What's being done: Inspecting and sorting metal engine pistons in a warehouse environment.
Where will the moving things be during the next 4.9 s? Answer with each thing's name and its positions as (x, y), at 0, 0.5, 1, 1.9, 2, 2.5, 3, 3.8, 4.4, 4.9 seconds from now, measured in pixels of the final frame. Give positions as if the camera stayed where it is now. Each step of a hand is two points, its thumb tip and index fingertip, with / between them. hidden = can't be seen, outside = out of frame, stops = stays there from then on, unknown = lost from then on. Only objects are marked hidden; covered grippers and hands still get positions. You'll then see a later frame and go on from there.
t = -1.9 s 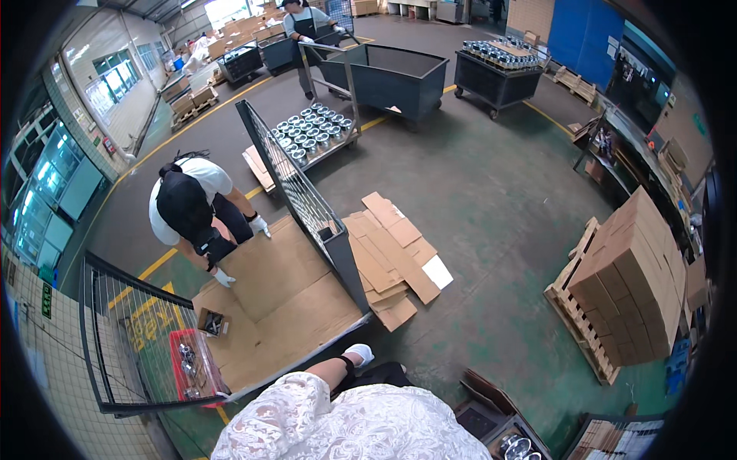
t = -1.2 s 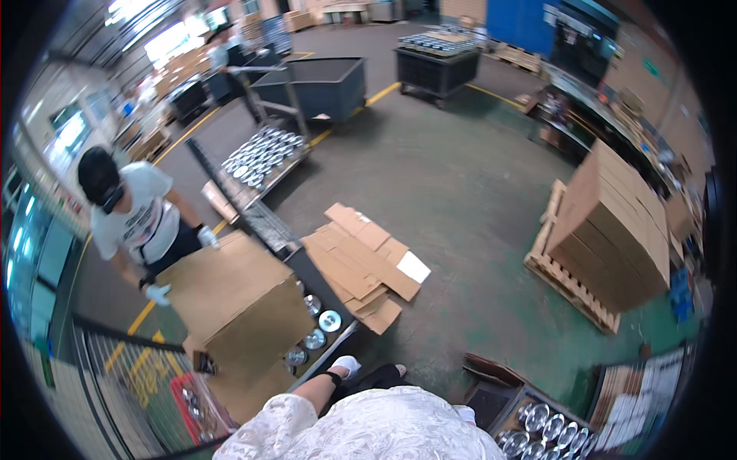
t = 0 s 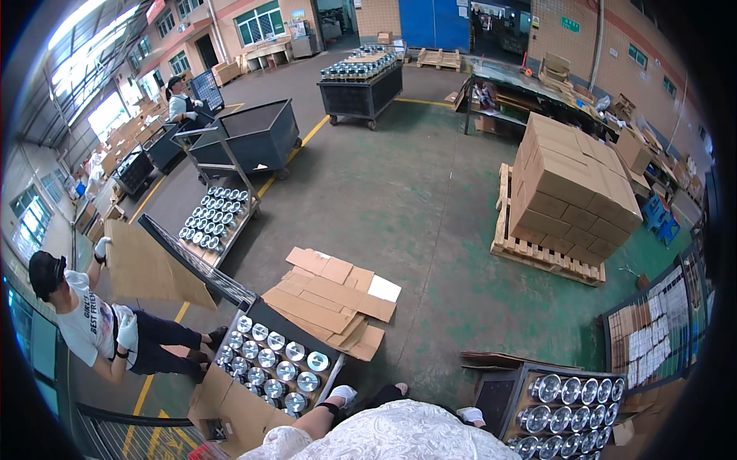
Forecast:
left hand: (358, 392)/(353, 398) (361, 391)/(355, 397) (364, 390)/(357, 388) (365, 387)/(358, 390) (361, 388)/(356, 392) (352, 383)/(346, 385) (401, 344)/(395, 348) (383, 425)/(378, 423) (352, 458)/(349, 458) (311, 444)/(307, 439)
right hand: (456, 413)/(457, 418) (455, 416)/(456, 417) (455, 396)/(457, 395) (457, 402)/(459, 401) (455, 409)/(458, 408) (454, 409)/(455, 410) outside outside outside outside

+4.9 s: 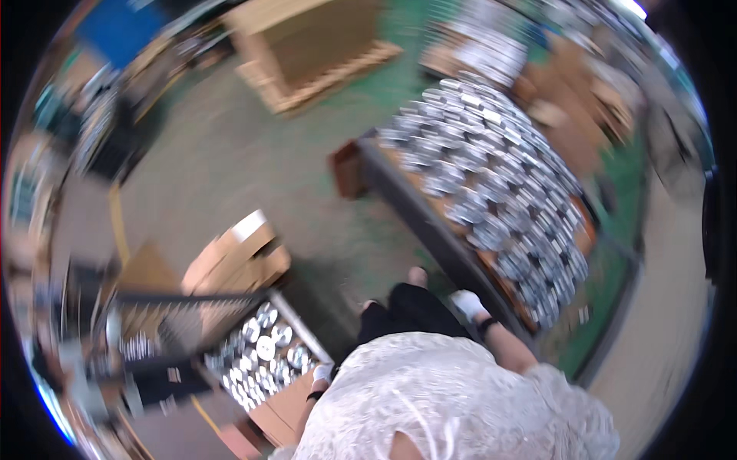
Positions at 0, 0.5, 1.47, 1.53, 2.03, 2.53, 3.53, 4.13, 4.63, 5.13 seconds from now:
left hand: (339, 363)/(336, 364) (334, 285)/(335, 286) (387, 344)/(383, 344) (389, 343)/(385, 343) (394, 327)/(392, 326) (408, 366)/(409, 368) (376, 385)/(378, 382) (386, 359)/(386, 368) (322, 320)/(323, 326) (329, 312)/(332, 315)
right hand: (452, 303)/(452, 303) (489, 334)/(487, 331) (547, 245)/(545, 245) (548, 247)/(545, 247) (566, 220)/(566, 221) (565, 221)/(563, 215) (442, 270)/(439, 271) (408, 273)/(407, 273) (444, 280)/(442, 279) (453, 284)/(452, 284)

